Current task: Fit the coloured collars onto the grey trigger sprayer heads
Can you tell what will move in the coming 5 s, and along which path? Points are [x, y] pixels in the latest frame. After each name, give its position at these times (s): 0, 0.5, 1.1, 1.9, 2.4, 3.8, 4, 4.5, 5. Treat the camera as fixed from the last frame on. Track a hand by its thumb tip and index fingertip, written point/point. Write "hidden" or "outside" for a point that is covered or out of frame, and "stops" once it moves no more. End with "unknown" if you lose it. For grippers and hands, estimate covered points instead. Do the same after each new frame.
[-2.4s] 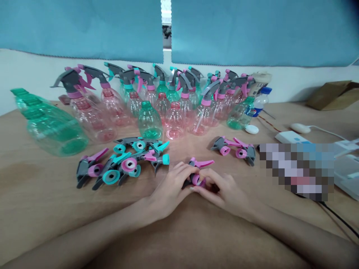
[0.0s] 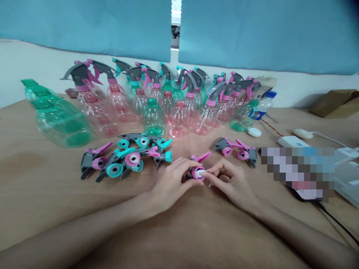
right hand: [205, 175]/[209, 177] [208, 175]/[205, 173] [207, 184]/[204, 179] [206, 181]/[202, 173] [207, 182]/[202, 175] [204, 178]/[204, 177] [205, 179]/[204, 179] [203, 191]/[196, 177] [204, 184]/[200, 176]

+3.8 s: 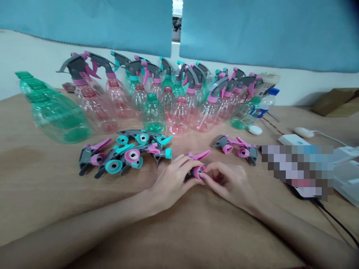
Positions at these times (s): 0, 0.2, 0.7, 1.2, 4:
grey trigger sprayer head with pink collar: [196, 168] [196, 168] [194, 164] [194, 165] [242, 171]
small white gasket ring: [201, 172] [200, 171] [196, 166] [198, 168] hidden
left hand: [203, 180]/[203, 169] [204, 180]/[203, 170] [200, 175]/[200, 165] [200, 176]/[201, 167] [209, 167]/[208, 169]
right hand: [204, 175]/[204, 175] [205, 176]/[204, 176] [203, 188]/[196, 174] [205, 181]/[200, 173] [199, 202]/[194, 185]

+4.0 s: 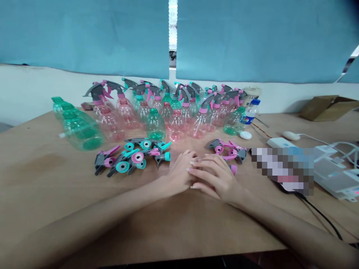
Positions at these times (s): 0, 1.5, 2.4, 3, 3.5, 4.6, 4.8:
grey trigger sprayer head with pink collar: [140, 156] [139, 159] [172, 177] [175, 181] [176, 173] stops
small white gasket ring: [138, 157] [137, 158] [167, 176] [174, 182] [177, 175] stops
left hand: [203, 167]/[203, 170] [143, 161]/[142, 154] [180, 181]/[168, 179] [178, 190]/[180, 177] [176, 181]/[179, 170] stops
right hand: [190, 191]/[186, 177] [211, 174]/[207, 171] [185, 185]/[185, 177] [183, 176]/[183, 165] [175, 191]/[176, 174] [181, 186]/[181, 171] [181, 190]/[180, 176]

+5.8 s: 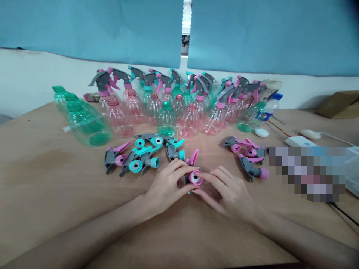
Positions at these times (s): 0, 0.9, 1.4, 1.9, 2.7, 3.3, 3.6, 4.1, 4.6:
grey trigger sprayer head with pink collar: [194, 176] [195, 177] [197, 179] [198, 181] [190, 171] [194, 172] [201, 172] [207, 173] [206, 173]
small white gasket ring: [195, 178] [196, 180] [199, 183] [201, 187] [208, 174] [213, 165] [216, 172] [210, 175] [209, 176]
left hand: [198, 185]/[199, 171] [199, 186]/[200, 172] [200, 190]/[202, 181] [202, 194]/[203, 182] [194, 179]/[195, 170] [197, 182]/[199, 170] [206, 183]/[206, 170] [213, 185]/[213, 172] [213, 185]/[212, 173]
right hand: [199, 191]/[198, 176] [199, 192]/[197, 178] [201, 192]/[199, 185] [208, 186]/[203, 189] [205, 180]/[204, 182] [213, 168]/[210, 161] [217, 172]/[217, 168] [214, 176]/[211, 175] [224, 164]/[221, 154]

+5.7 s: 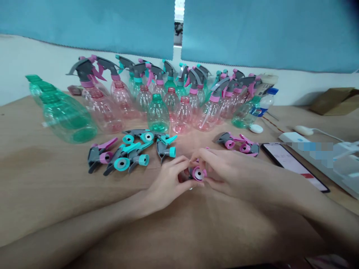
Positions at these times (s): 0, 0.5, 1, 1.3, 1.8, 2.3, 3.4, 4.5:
grey trigger sprayer head with pink collar: [197, 173] [195, 172] [195, 171] [191, 166] [194, 167] [195, 167] [191, 165] [227, 150]
small white gasket ring: [198, 174] [197, 173] [196, 171] [196, 170] [195, 168] [196, 168] [194, 166] hidden
left hand: [202, 184]/[201, 170] [202, 184]/[200, 170] [198, 180]/[198, 172] [188, 173]/[194, 165] [195, 175]/[197, 164] [193, 176]/[199, 165] [192, 173]/[197, 162] [219, 155]/[220, 146]

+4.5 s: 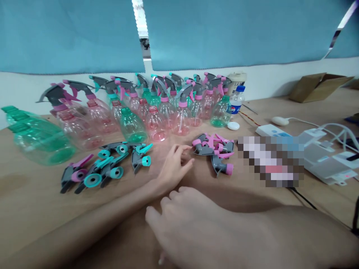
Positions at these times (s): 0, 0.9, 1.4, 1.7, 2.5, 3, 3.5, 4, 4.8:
grey trigger sprayer head with teal collar: [140, 158] [151, 176] [157, 199] [150, 205] [145, 184] [145, 186] [145, 186] [149, 188] [150, 188]
grey trigger sprayer head with teal collar: [127, 149] [127, 149] [127, 149] [128, 152] [132, 163] stops
left hand: [191, 161]/[192, 151] [155, 185]/[158, 170] [162, 208]/[165, 194] [156, 217]/[159, 202] [149, 194]/[146, 182] [149, 194]/[150, 181] [150, 194]/[151, 180] [152, 196]/[156, 182] [152, 197]/[157, 185]
right hand: [171, 230]/[165, 227] [155, 158]/[154, 159] [130, 165]/[131, 153] unknown

